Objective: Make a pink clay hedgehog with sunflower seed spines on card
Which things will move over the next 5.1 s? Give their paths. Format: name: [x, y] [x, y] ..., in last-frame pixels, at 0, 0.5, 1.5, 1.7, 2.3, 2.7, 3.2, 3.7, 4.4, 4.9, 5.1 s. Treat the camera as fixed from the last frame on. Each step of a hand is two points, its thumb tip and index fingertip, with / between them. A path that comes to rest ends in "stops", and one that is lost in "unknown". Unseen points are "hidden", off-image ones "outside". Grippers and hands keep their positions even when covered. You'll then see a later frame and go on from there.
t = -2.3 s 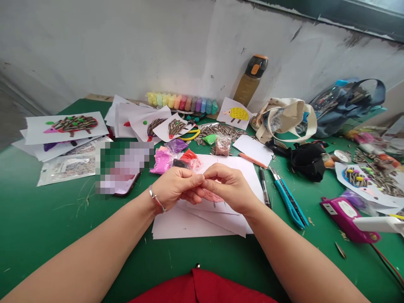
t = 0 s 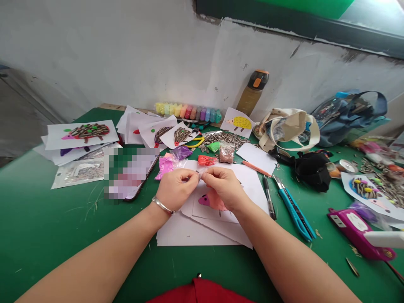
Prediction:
bag of black clay: [186, 178] [184, 177] [189, 182] [207, 170] [196, 198] [196, 202] [195, 198] [181, 164] stops
bag of brown clay: [226, 154] [226, 154] [226, 154] [226, 154] [226, 154] [226, 154] [226, 154] [224, 153] [210, 165] [207, 189] [208, 190]
left hand: [197, 176]/[198, 184] [195, 174]/[196, 180] [203, 176]/[205, 181] [203, 175]/[204, 165] [210, 184]/[203, 187] [212, 188]/[203, 194] [210, 182]/[203, 190] [186, 164]/[180, 152] [205, 178]/[198, 155] [212, 187]/[210, 185] [213, 186]/[211, 187]
right hand: [203, 176]/[204, 182] [207, 172]/[207, 177] [204, 172]/[207, 178] [206, 171]/[210, 179] [206, 183]/[213, 188] [203, 188]/[214, 195] [210, 185]/[207, 189] [232, 149]/[226, 145] [223, 162]/[224, 163] [213, 187]/[224, 192] [215, 188]/[226, 192]

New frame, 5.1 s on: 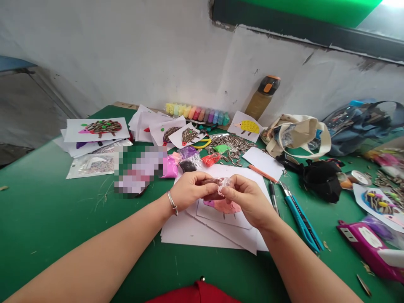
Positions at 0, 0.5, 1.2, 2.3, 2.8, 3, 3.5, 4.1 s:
bag of brown clay: [217, 189] [216, 187] [218, 194] [218, 198] [219, 199] [219, 198] [218, 196] [215, 186]
left hand: [221, 187]/[218, 188] [221, 185]/[217, 185] [222, 193]/[217, 192] [225, 195]/[212, 203] [230, 201]/[211, 206] [230, 198]/[214, 205] [226, 195]/[212, 202] [221, 182]/[207, 191]
right hand: [223, 189]/[233, 194] [230, 184]/[231, 192] [228, 194]/[223, 191] [223, 198]/[217, 191] [225, 195]/[220, 197] [227, 194]/[221, 195] [232, 193]/[222, 191] [235, 185]/[231, 176]

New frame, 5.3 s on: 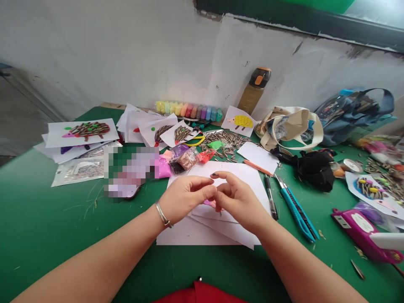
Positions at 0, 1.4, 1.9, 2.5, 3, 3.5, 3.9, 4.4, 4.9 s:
bag of brown clay: [187, 160] [201, 167] [208, 170] stops
small piece of brown clay: [214, 176] hidden [213, 190] [216, 191] [217, 194] [216, 195] [216, 191] [218, 190] [229, 178]
left hand: [217, 188]/[220, 188] [216, 198]/[207, 207] [217, 181]/[214, 200] [222, 196]/[219, 202] [222, 200]/[218, 206] [223, 197]/[218, 203] [221, 195]/[216, 203] [222, 194]/[215, 202] [210, 182]/[210, 179]
right hand: [215, 193]/[211, 178] [195, 156]/[185, 148] [211, 199]/[205, 190] [221, 194]/[215, 196] [220, 197]/[215, 201] [220, 195]/[217, 200] [218, 198]/[215, 194] [222, 193]/[218, 195] [233, 181]/[226, 186]

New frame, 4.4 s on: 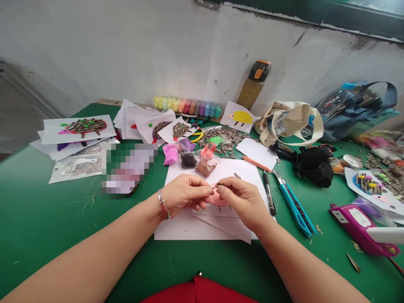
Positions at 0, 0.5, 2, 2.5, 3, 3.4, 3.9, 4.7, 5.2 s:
small piece of brown clay: [215, 186] [226, 173] [218, 184] [228, 178] [233, 178] [226, 180] [228, 178] [232, 176] [227, 176]
small piece of brown clay: hidden [207, 174] [211, 189] [212, 192] [211, 188] [211, 188] [210, 186] [207, 184] [205, 182]
left hand: [219, 190]/[212, 197] [207, 178]/[208, 175] [218, 187]/[208, 196] [216, 192]/[213, 193] [216, 190]/[212, 192] [216, 188]/[211, 191] [214, 186]/[209, 188] [211, 184]/[207, 186] [209, 182]/[205, 185]
right hand: [219, 189]/[215, 191] [230, 177]/[224, 182] [221, 187]/[217, 190] [231, 175]/[228, 185] [234, 171]/[231, 187] [229, 179]/[227, 177] [231, 178]/[229, 176] [233, 174]/[232, 181] [229, 175]/[225, 175]

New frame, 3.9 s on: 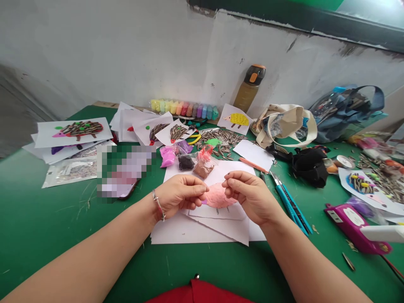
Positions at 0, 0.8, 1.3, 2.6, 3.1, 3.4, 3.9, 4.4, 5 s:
small piece of brown clay: [225, 180] [229, 178] [224, 178] [225, 177] [228, 193] [230, 196] [231, 203] [230, 208] [228, 207]
right hand: [228, 180]/[227, 178] [231, 176]/[229, 183] [226, 177]/[222, 177] [228, 180]/[225, 178] [233, 198]/[227, 195] [233, 200]/[231, 199] [235, 206]/[230, 206] [237, 211]/[230, 210] [234, 210]/[228, 209]

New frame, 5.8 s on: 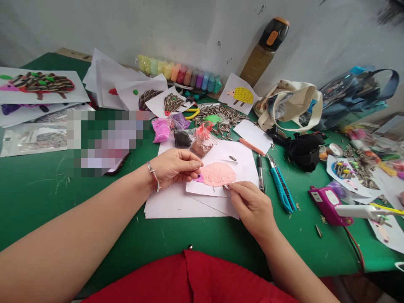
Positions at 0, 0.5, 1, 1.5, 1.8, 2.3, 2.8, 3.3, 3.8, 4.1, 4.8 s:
right hand: [234, 192]/[224, 188] [233, 192]/[224, 188] [232, 192]/[221, 185] [233, 198]/[221, 189] [236, 202]/[222, 191] [236, 201]/[222, 191] [233, 195]/[222, 186] stops

